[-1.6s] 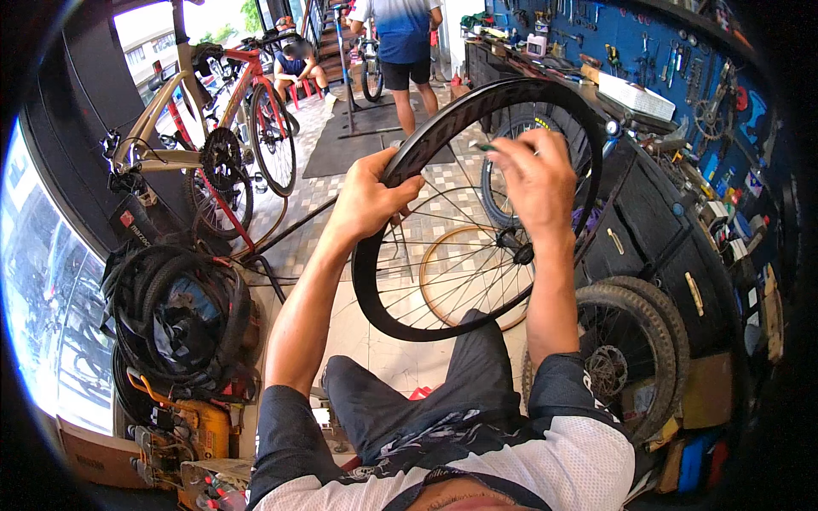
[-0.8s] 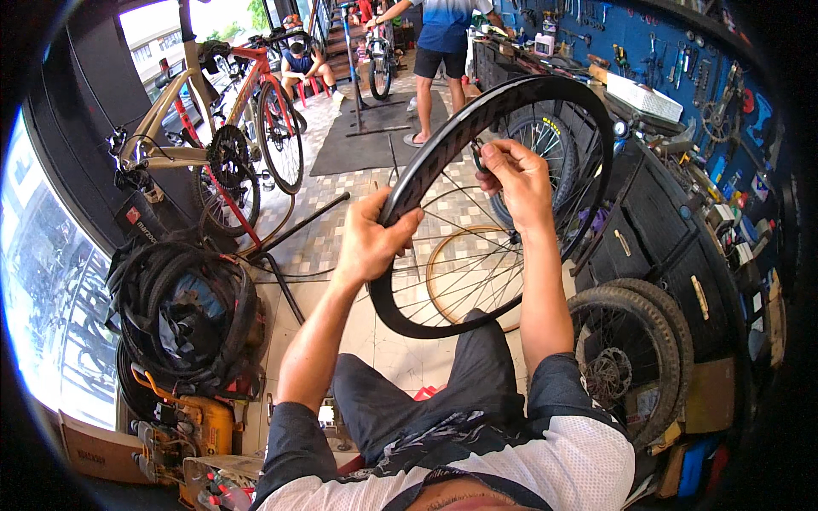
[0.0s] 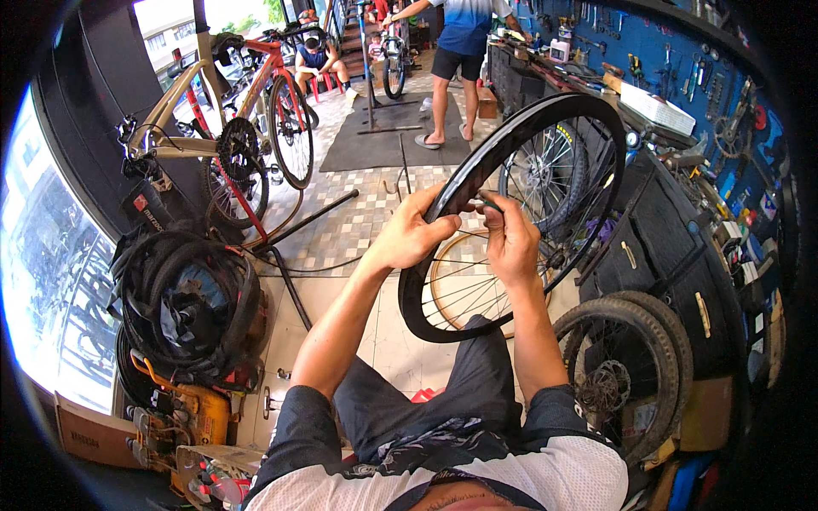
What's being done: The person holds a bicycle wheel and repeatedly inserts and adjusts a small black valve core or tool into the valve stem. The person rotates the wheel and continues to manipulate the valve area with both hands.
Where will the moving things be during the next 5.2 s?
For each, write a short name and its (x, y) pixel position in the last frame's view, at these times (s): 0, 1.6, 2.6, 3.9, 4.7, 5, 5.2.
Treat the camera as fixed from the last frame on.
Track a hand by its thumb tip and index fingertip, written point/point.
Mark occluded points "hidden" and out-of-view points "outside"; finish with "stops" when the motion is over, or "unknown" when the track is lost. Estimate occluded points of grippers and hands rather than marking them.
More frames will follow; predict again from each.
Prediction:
black deep-rim bicycle wheel: (514, 217) (509, 218) (503, 226) (496, 222) stops
small black spoke wrench: (487, 202) (518, 160) (493, 182) (481, 196) (475, 211) (526, 157) (523, 149)
left hand: (458, 220)/(469, 201) (436, 232)/(453, 194) (418, 269)/(438, 231) (444, 221)/(462, 188) (432, 226)/(449, 183) (424, 227)/(446, 182) (418, 234)/(442, 180)
right hand: (482, 209)/(491, 191) (517, 150)/(518, 151) (487, 165)/(482, 164) (469, 203)/(488, 187) (467, 191)/(490, 210) (530, 148)/(532, 149) (525, 140)/(523, 139)

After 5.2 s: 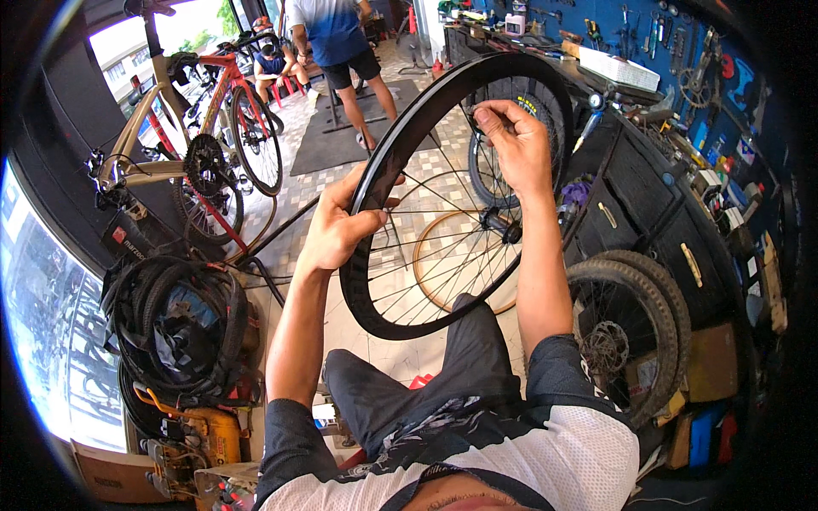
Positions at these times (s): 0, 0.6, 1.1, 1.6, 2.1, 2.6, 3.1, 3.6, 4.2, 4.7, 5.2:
black deep-rim bicycle wheel: (456, 195) (451, 198) (475, 191) (464, 194) (459, 194) (466, 195) (468, 193) (466, 193) (460, 194) (461, 196) (471, 193)
small black spoke wrench: (474, 121) (464, 131) (444, 155) (419, 174) (419, 181) (423, 178) (419, 179) (418, 178) (436, 175) (447, 133) (441, 166)
left hand: (379, 219)/(396, 164) (371, 233)/(392, 177) (394, 252)/(404, 218) (399, 193)/(411, 162) (392, 196)/(404, 170) (397, 200)/(409, 169) (393, 203)/(406, 167) (386, 205)/(400, 165) (385, 205)/(397, 171) (373, 228)/(391, 190) (383, 227)/(387, 193)
right hand: (475, 111)/(474, 112) (462, 110)/(454, 115) (440, 150)/(446, 147) (413, 176)/(419, 165) (418, 183)/(425, 164) (424, 177)/(435, 164) (418, 184)/(435, 161) (408, 193)/(420, 164) (436, 170)/(439, 165) (446, 125)/(450, 119) (436, 154)/(433, 152)

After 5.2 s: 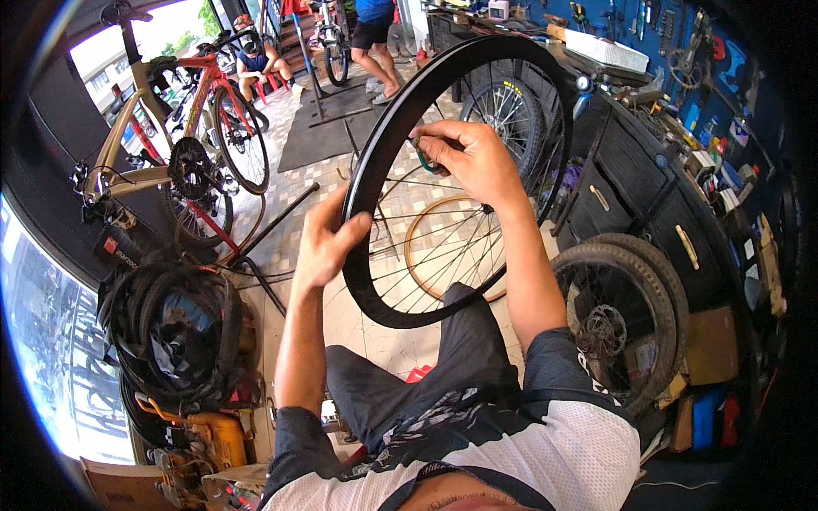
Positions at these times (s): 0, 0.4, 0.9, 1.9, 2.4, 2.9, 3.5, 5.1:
black deep-rim bicycle wheel: (458, 181) (448, 183) (432, 211) (296, 245) (265, 268) (262, 293) (254, 257) (423, 194)
small black spoke wrench: (426, 156) (392, 183) (387, 169) hidden hidden hidden (379, 280) (377, 198)
left hand: (368, 221)/(371, 186) (383, 177)/(390, 146) (377, 176)/(385, 154) (269, 296)/(260, 284) (257, 289)/(245, 301) (250, 310)/(238, 324) (255, 297)/(249, 292) (350, 219)/(350, 192)
right hand: (419, 144)/(417, 141) (409, 169)/(407, 156) (394, 170)/(393, 156) (395, 222)/(395, 220) (356, 293)/(353, 288) (350, 309)/(346, 310) (378, 281)/(377, 281) (378, 212)/(375, 194)

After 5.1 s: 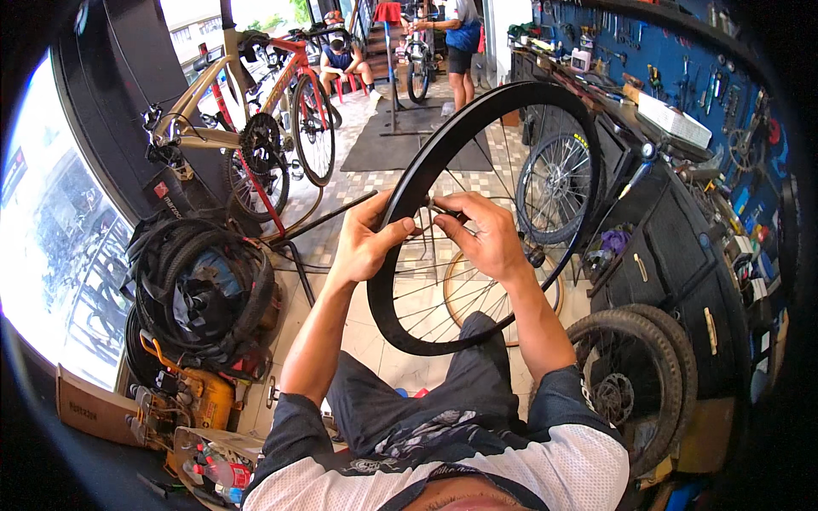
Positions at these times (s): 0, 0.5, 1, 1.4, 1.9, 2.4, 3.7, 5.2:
black deep-rim bicycle wheel: (483, 217) (488, 209) (480, 207) (469, 208) (473, 208) (478, 207) (478, 209) (486, 210)
small black spoke wrench: (441, 211) (439, 202) (437, 196) (425, 190) (443, 189) (445, 189) (458, 195) (469, 193)
left hand: (412, 223)/(417, 198) (419, 214)/(425, 190) (416, 205)/(422, 193) (415, 199)/(420, 191) (425, 196)/(427, 188) (429, 197)/(433, 192) (437, 203)/(441, 198) (448, 204)/(450, 198)
right hand: (438, 223)/(439, 206) (441, 206)/(443, 195) (437, 208)/(448, 182) (434, 200)/(431, 176) (437, 195)/(452, 177) (438, 196)/(446, 172) (459, 176)/(468, 188) (471, 174)/(476, 180)

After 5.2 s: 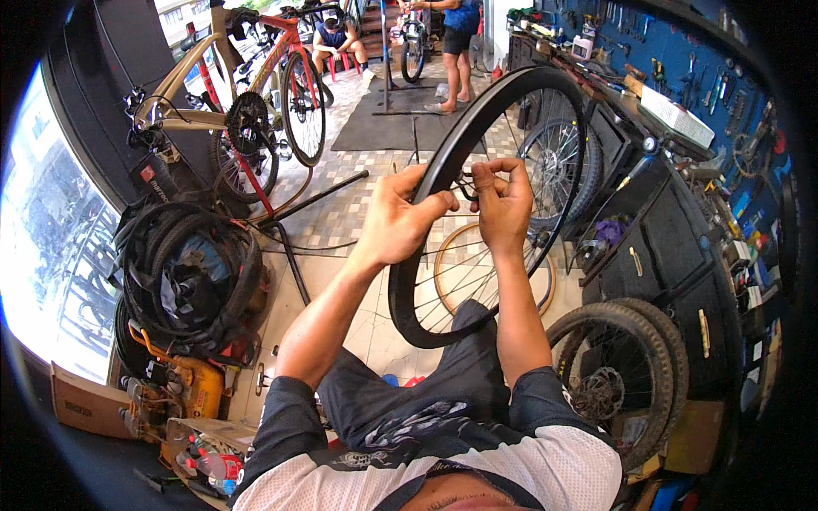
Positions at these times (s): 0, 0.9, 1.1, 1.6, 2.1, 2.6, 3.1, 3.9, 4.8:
small black spoke wrench: (468, 187) (476, 198) (477, 195) (474, 191) (477, 189) (470, 190) (521, 135) (478, 169) (481, 183)
left hand: (446, 200)/(448, 193) (447, 215)/(456, 195) (453, 217)/(458, 198) (445, 213)/(454, 194) (450, 210)/(458, 192) (444, 213)/(450, 192) (431, 220)/(450, 176) (423, 243)/(431, 196) (451, 209)/(459, 182)
right hand: (471, 166)/(476, 173) (467, 202)/(485, 184) (482, 188)/(490, 175) (458, 199)/(478, 176) (455, 200)/(477, 179) (475, 189)/(467, 193) (518, 139)/(522, 133) (491, 166)/(480, 162) (492, 162)/(489, 163)

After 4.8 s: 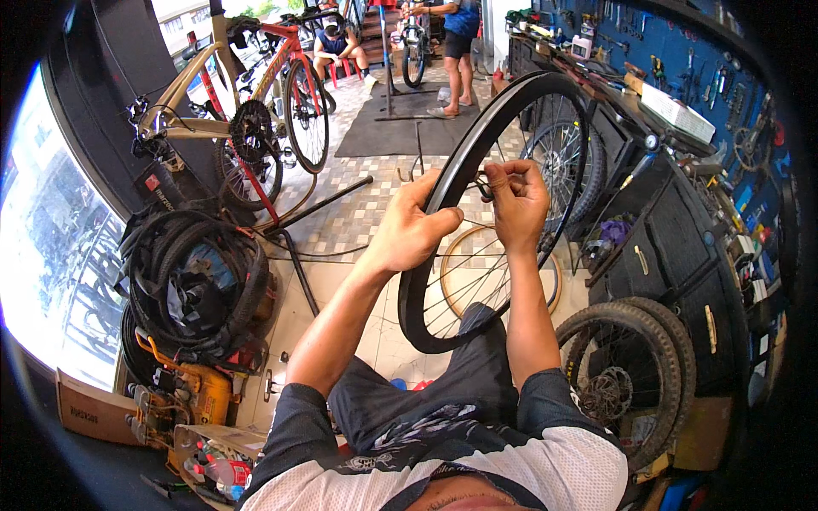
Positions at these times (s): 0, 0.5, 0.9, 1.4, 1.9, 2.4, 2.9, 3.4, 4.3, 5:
small black spoke wrench: (484, 187) (478, 179) (481, 177) (480, 179) (479, 183) (514, 146) (500, 149) (466, 180) stops
left hand: (456, 212)/(463, 186) (455, 208)/(465, 183) (451, 208)/(463, 184) (452, 209)/(463, 184) (452, 210)/(462, 176) (440, 217)/(461, 174) (432, 243)/(453, 196) (446, 187)/(452, 164) (439, 191)/(445, 179) (444, 193)/(451, 184)
right hand: (495, 165)/(493, 166) (473, 186)/(486, 172) (470, 181)/(482, 170) (469, 189)/(481, 172) (479, 177)/(493, 179) (518, 131)/(513, 129) (503, 127)/(494, 136) (466, 165)/(470, 182) (451, 190)/(463, 172) (455, 189)/(472, 172)

